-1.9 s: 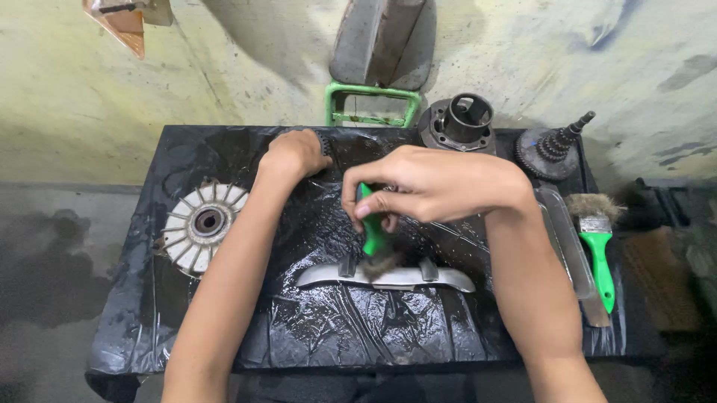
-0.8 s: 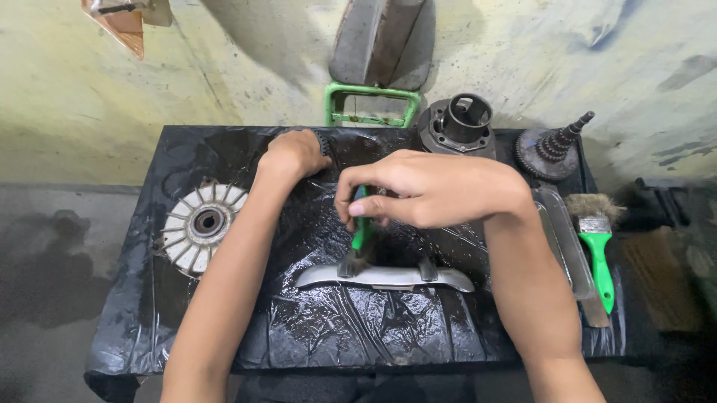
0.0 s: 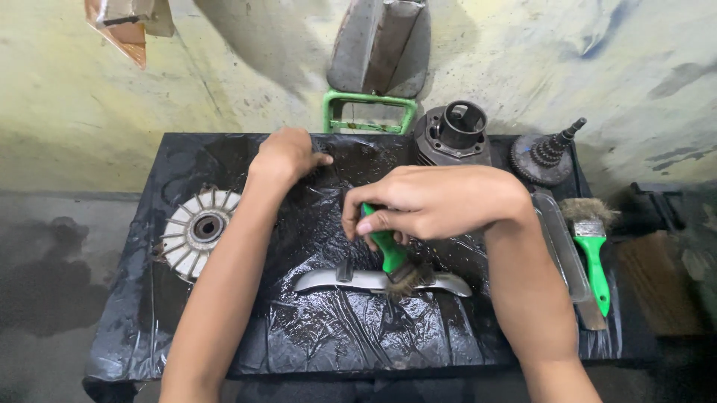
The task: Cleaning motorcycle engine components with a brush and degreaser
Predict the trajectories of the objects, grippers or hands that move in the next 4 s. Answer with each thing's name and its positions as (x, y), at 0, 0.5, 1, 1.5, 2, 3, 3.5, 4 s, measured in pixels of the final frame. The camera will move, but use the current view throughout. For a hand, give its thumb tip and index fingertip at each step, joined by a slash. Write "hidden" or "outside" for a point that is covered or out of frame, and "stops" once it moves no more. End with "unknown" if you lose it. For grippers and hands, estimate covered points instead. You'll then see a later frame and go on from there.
green-handled paintbrush with wet dark bristles: (389, 250) (382, 258) (384, 258) (382, 255) (375, 252) (372, 253) (395, 251) (399, 246)
left hand: (330, 161)/(301, 156) (351, 140)/(331, 149) (347, 142)/(333, 147) (350, 152)/(332, 154) (344, 143)/(329, 141) (335, 132)/(318, 140) (332, 144)/(318, 143) (329, 173)/(317, 176)
right hand: (353, 226)/(364, 239) (355, 230)/(359, 243) (357, 230)/(362, 243) (362, 224)/(360, 237) (356, 221)/(357, 238) (354, 222)/(355, 240) (382, 233)/(372, 238) (385, 235)/(379, 244)

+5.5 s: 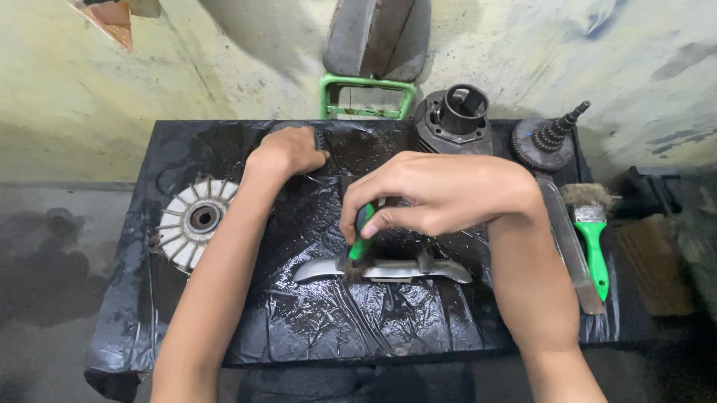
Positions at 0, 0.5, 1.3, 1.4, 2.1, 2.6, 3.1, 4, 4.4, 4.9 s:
green-handled paintbrush with wet dark bristles: (361, 243) (450, 211) (444, 217) (451, 232) (460, 247) (445, 225) (436, 211) (449, 210) (445, 201) (451, 191)
long curved silver metal part: (383, 269) (383, 269) (383, 269) (383, 269) (383, 269) (385, 269) (383, 268) (385, 252) (389, 237) (384, 237)
right hand: (361, 235)/(352, 242) (441, 193)/(432, 205) (436, 200)/(434, 212) (433, 214)/(441, 225) (435, 233)/(443, 243) (375, 237)/(362, 236) (379, 277)/(376, 255) (383, 232)/(378, 233) (384, 221)/(374, 223) (387, 221)/(381, 219)

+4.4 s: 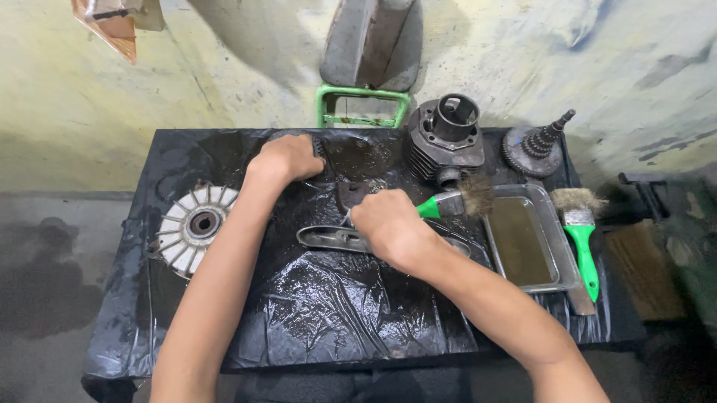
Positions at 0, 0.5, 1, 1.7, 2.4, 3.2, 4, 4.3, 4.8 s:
green-handled paintbrush with wet dark bristles: (437, 206) (443, 196) (389, 181) (319, 226) (363, 186) (419, 190) (436, 203) (439, 211) (452, 211)
right hand: (378, 226)/(369, 228) (382, 225)/(376, 224) (370, 189)/(346, 178) (338, 227)/(326, 228) (368, 170)/(351, 159) (420, 167)/(404, 156) (426, 192)/(422, 167) (420, 196)/(420, 170) (426, 190)/(434, 184)

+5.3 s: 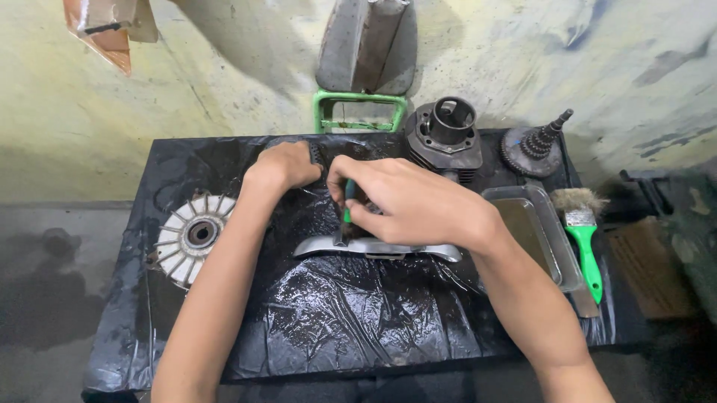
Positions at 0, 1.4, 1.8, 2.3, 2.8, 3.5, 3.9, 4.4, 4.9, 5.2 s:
green-handled paintbrush with wet dark bristles: (350, 213) (314, 220) (318, 224) (354, 229) (392, 229) (353, 246) (427, 271) (471, 285) (416, 281) (451, 281)
right hand: (354, 208)/(326, 178) (314, 212)/(307, 203) (318, 215)/(308, 211) (347, 212)/(343, 216) (380, 216)/(371, 222) (345, 240)/(349, 246) (441, 268)/(434, 266) (509, 291)/(500, 287) (454, 285)/(442, 281) (495, 279)/(488, 278)

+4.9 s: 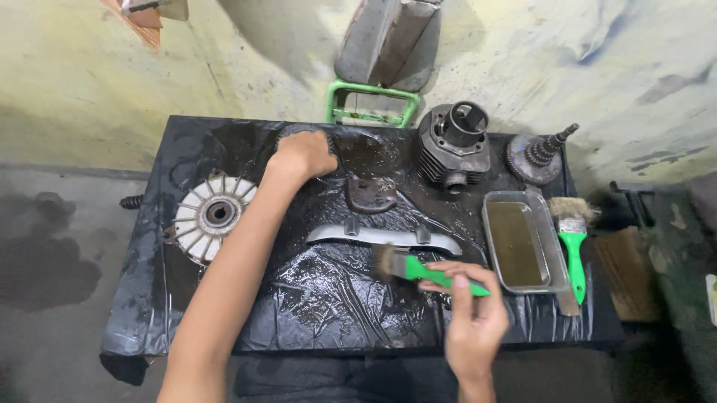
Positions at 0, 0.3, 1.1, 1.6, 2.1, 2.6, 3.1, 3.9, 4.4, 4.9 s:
green-handled paintbrush with wet dark bristles: (426, 273) (457, 274) (454, 272) (472, 273) (454, 272) (422, 274) (444, 275) (434, 272) (451, 273) (442, 270)
right hand: (461, 279)/(450, 274) (497, 276)/(490, 274) (479, 282)/(490, 268) (500, 281)/(507, 281) (481, 280)/(486, 280) (449, 283)/(456, 280) (470, 279)/(480, 278) (456, 278)/(465, 275) (476, 275)/(486, 273) (469, 273)/(480, 270)

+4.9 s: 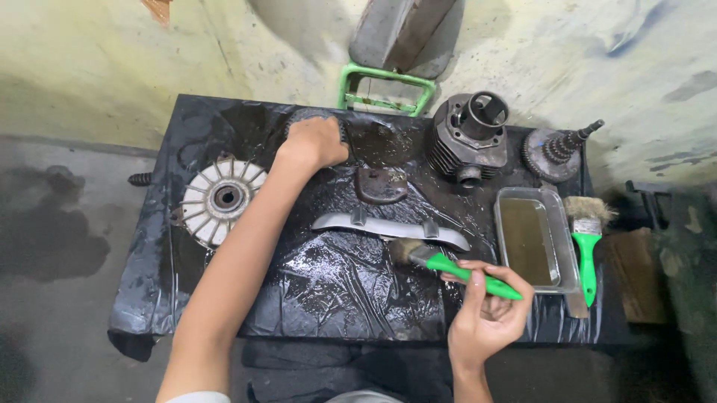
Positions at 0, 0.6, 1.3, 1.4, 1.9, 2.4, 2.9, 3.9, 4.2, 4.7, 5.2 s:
green-handled paintbrush with wet dark bristles: (451, 268) (420, 257) (422, 257) (448, 261) (466, 268) (478, 266) (472, 263) (488, 256) (480, 253) (494, 242) (493, 221)
right hand: (479, 273)/(491, 271) (454, 266)/(463, 262) (446, 266)/(455, 255) (474, 265)/(485, 260) (496, 270)/(506, 270) (509, 270)/(519, 273) (506, 266)/(515, 266) (420, 262)/(419, 224) (410, 259)/(412, 225) (437, 253)/(434, 214) (445, 239)/(439, 199)

